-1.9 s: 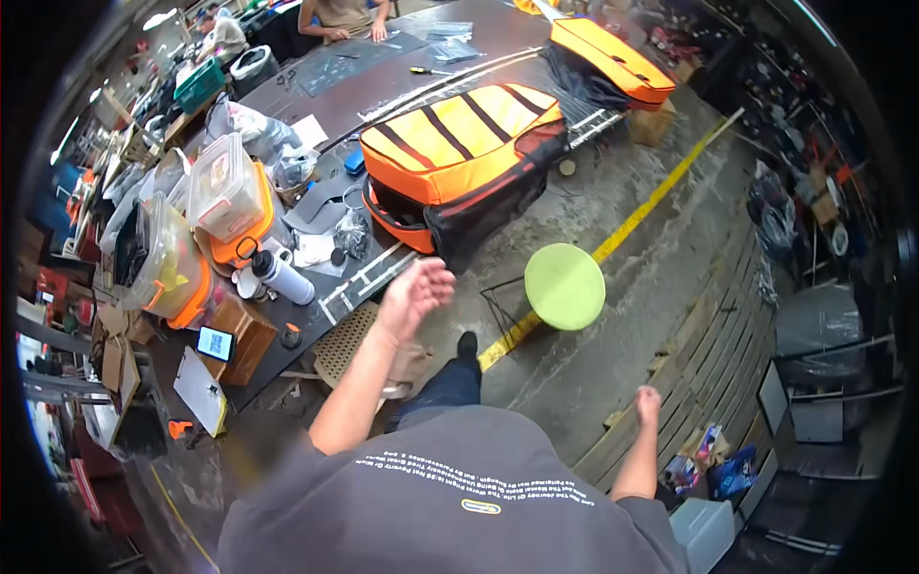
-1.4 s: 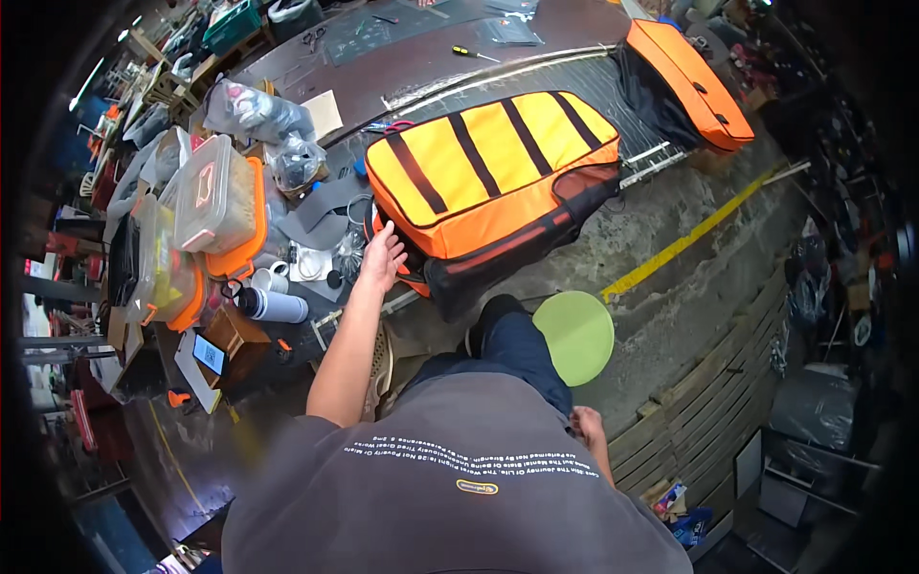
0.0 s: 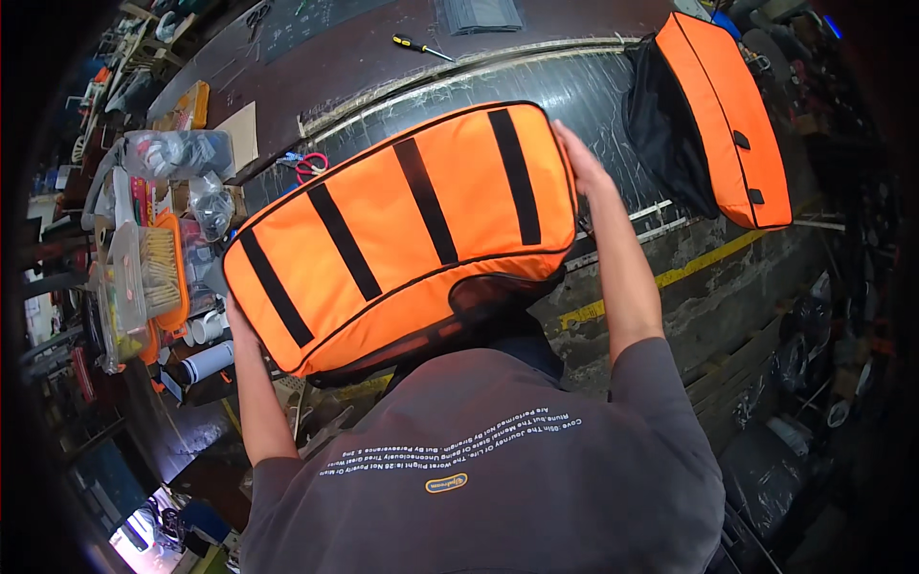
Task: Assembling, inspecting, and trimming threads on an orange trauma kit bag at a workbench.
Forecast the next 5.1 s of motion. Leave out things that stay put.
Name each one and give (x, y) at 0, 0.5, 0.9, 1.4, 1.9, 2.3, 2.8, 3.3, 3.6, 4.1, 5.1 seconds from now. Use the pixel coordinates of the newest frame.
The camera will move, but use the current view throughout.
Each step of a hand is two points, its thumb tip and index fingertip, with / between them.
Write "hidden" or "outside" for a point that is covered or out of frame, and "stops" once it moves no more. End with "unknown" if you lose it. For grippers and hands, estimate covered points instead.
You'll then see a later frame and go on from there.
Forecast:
orange and black trauma kit bag: (402, 241) (407, 308) (413, 282) (419, 285) (389, 269) (395, 270) (385, 259) (319, 331) (313, 323) (348, 297) (158, 243)
left hand: (229, 282)/(249, 270) (234, 367)/(257, 320) (481, 218)/(450, 152) (481, 251)/(482, 171) (465, 188)/(464, 173) (432, 189)/(421, 166) (311, 306)/(275, 285) (263, 313)/(242, 300) (258, 467)/(207, 421) (317, 442)/(268, 410) unknown
right hand: (554, 124)/(527, 134) (618, 220)/(568, 169) (508, 180)/(512, 153) (550, 263)/(531, 191) (506, 198)/(543, 164) (542, 243)/(548, 211) (565, 168)/(590, 170) (452, 211)/(445, 167) (483, 111)/(498, 100) (522, 53)/(545, 53) (770, 305)/(804, 331)

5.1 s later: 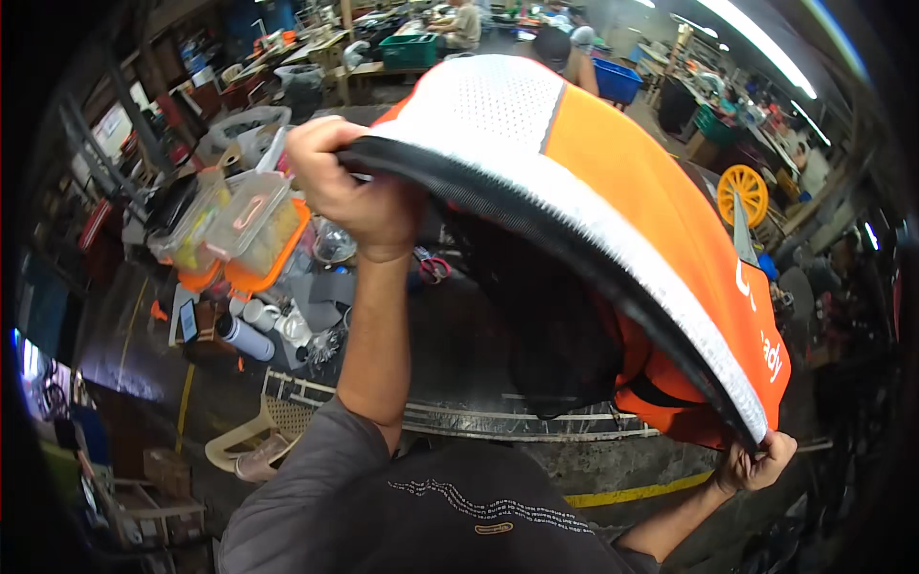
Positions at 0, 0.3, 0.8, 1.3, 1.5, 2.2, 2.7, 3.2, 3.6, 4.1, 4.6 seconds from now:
orange and black trauma kit bag: (574, 244) (593, 292) (548, 345) (534, 330) (524, 332) (572, 269) (535, 309) (474, 326) (528, 293) (556, 394) (558, 356)
left hand: (395, 124)/(362, 130) (450, 166)/(421, 166) (425, 348)/(419, 298) (463, 279)/(451, 255) (493, 269)/(488, 244) (574, 178)/(598, 165) (540, 187)/(570, 186) (418, 273)/(479, 293) (395, 143)/(460, 176) (690, 234)/(631, 272) (588, 157)/(582, 190)
right hand: (746, 418)/(767, 425) (746, 413)/(749, 429) (700, 350)/(705, 364) (637, 478)/(646, 478) (596, 503)/(599, 510) (528, 469)/(529, 459) (676, 210)/(631, 202) (517, 188)/(543, 236) (666, 155)/(654, 181) (793, 262)/(568, 274) (756, 295)/(721, 276)

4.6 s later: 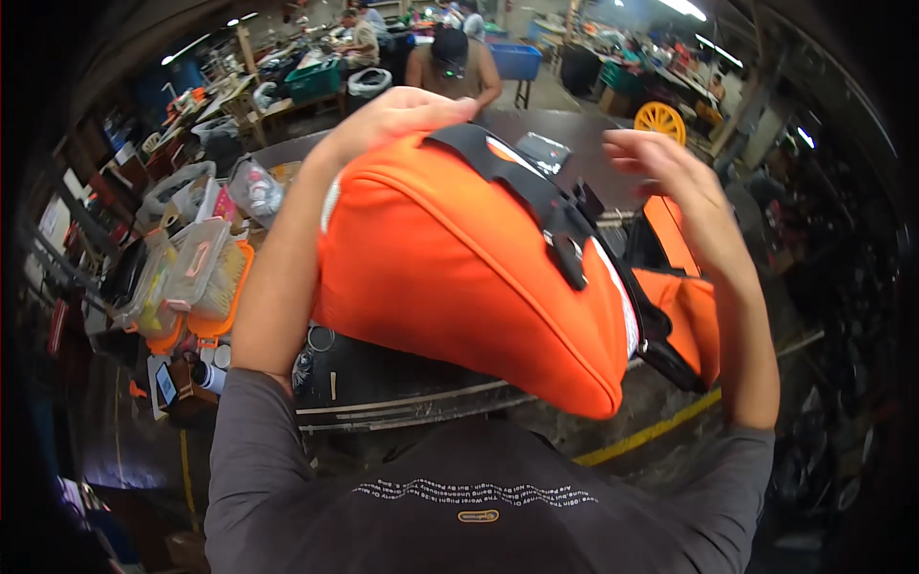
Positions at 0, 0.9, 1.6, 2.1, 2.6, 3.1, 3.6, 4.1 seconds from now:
orange and black trauma kit bag: (488, 273) (511, 174) (490, 229) (507, 202) (514, 216) (512, 255) (477, 266) (476, 285)
left hand: (461, 101)/(468, 131) (327, 27)/(393, 18) (323, 303)/(346, 289) (375, 312)/(398, 299) (347, 250)/(370, 241) (380, 289)/(425, 275) (341, 307)/(407, 271) (314, 318)/(368, 266)
right hand: (644, 161)/(612, 162) (590, 171)/(586, 148) (514, 105)/(532, 128) (661, 78)/(662, 77) (715, 144)/(702, 146) (660, 222)/(650, 232) (666, 245)/(653, 257) (667, 263)/(652, 269)

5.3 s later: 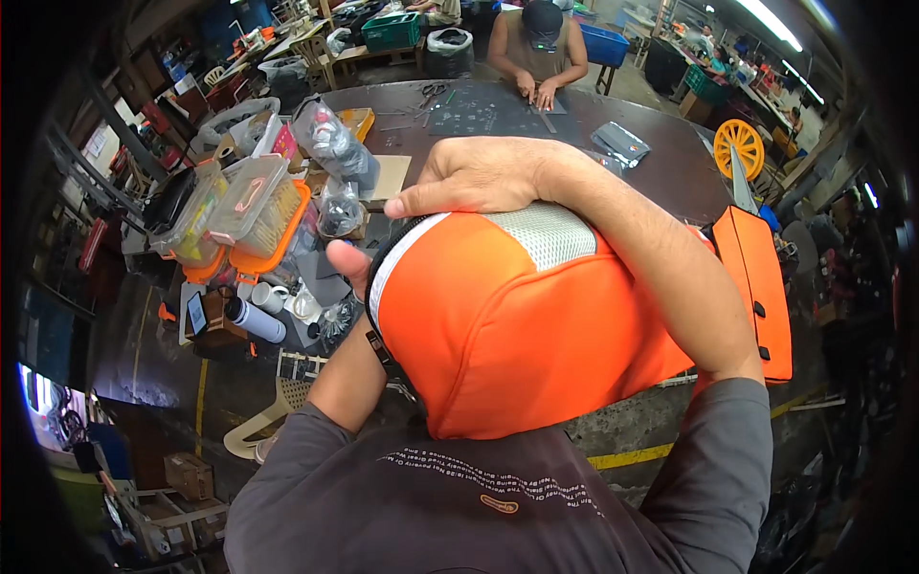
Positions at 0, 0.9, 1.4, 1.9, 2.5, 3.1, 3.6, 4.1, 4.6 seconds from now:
orange and black trauma kit bag: (524, 316) (535, 305) (539, 331) (554, 326) (538, 286) (536, 275) (542, 291) (540, 278) (554, 271)
left hand: (335, 220)/(434, 183) (388, 221)/(423, 221) (392, 285)/(412, 288) (414, 407)/(410, 366) (436, 304)/(432, 297) (427, 287)/(417, 268) (424, 310)/(435, 287) (450, 282)/(488, 231) (529, 330)/(538, 313)
right hand: (392, 206)/(441, 218) (650, 197)/(641, 198) (710, 353)/(699, 351) (678, 329)/(672, 317) (618, 264)/(625, 254) (481, 249)/(479, 220) (461, 231)/(479, 233) (485, 167)/(494, 179) (639, 360)/(598, 378)

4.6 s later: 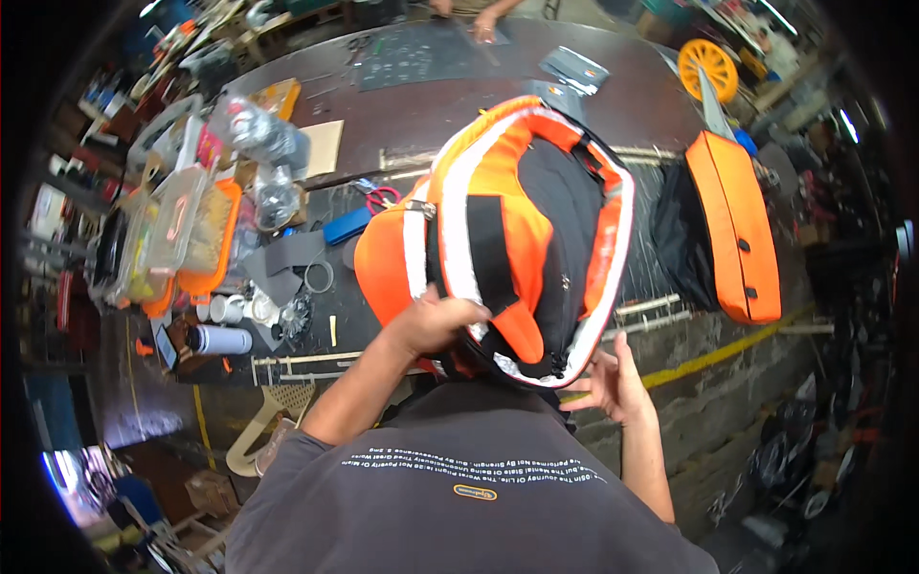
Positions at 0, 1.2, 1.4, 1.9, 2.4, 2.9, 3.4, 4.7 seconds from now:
orange and black trauma kit bag: (503, 244) (536, 265) (496, 255) (449, 252) (443, 253) (494, 194) (494, 203) (533, 242)
left hand: (482, 320)/(491, 294) (363, 287)/(402, 264) (347, 287)/(380, 262) (320, 310)/(346, 294) (328, 336)/(348, 330) (418, 111)/(399, 51) (538, 54)/(487, 18) (480, 158)/(522, 109)
right hand: (614, 329)/(572, 344) (634, 371)/(628, 293) (566, 362)/(544, 295) (591, 256)/(581, 264) (560, 185)/(553, 190) (598, 80)/(588, 55) (693, 156)/(640, 71) (839, 138)/(782, 85)

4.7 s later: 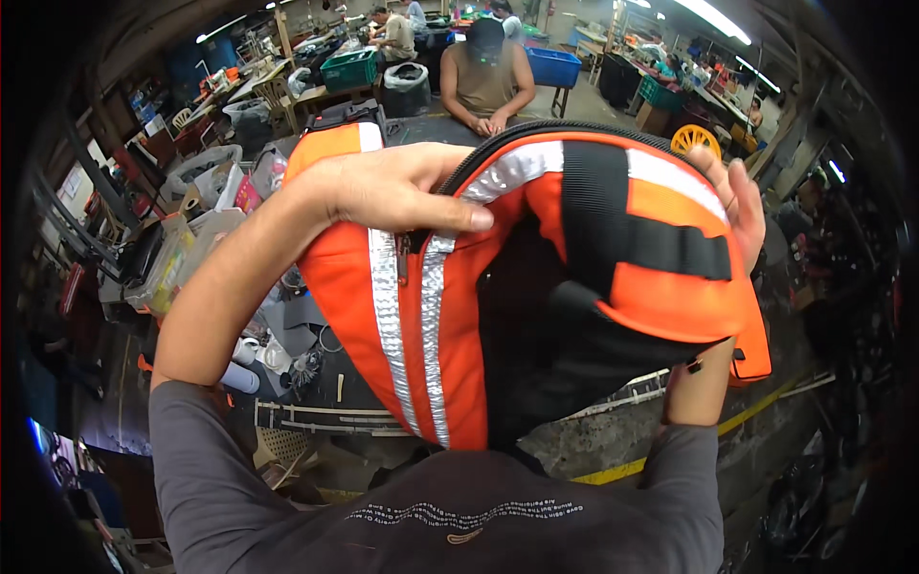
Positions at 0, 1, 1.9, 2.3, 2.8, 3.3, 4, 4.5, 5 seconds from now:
orange and black trauma kit bag: (517, 280) (485, 290) (439, 278) (442, 288) (518, 311) (472, 357) (469, 354) (502, 317) (516, 338)
left hand: (484, 222)/(514, 194) (441, 392)/(487, 359) (294, 281)/(285, 253) (340, 290)/(366, 282) (436, 252)/(457, 263) (408, 321)/(400, 326) (389, 440)/(375, 402) (391, 323)/(388, 302) (618, 348)/(626, 343)
right hand: (750, 171)/(698, 148) (575, 122)/(562, 121) (551, 288)/(525, 288) (511, 295)/(488, 299) (572, 323)/(550, 325) (554, 351)/(538, 351) (542, 362)/(535, 359) (547, 401)/(542, 404) (598, 390)/(602, 386)

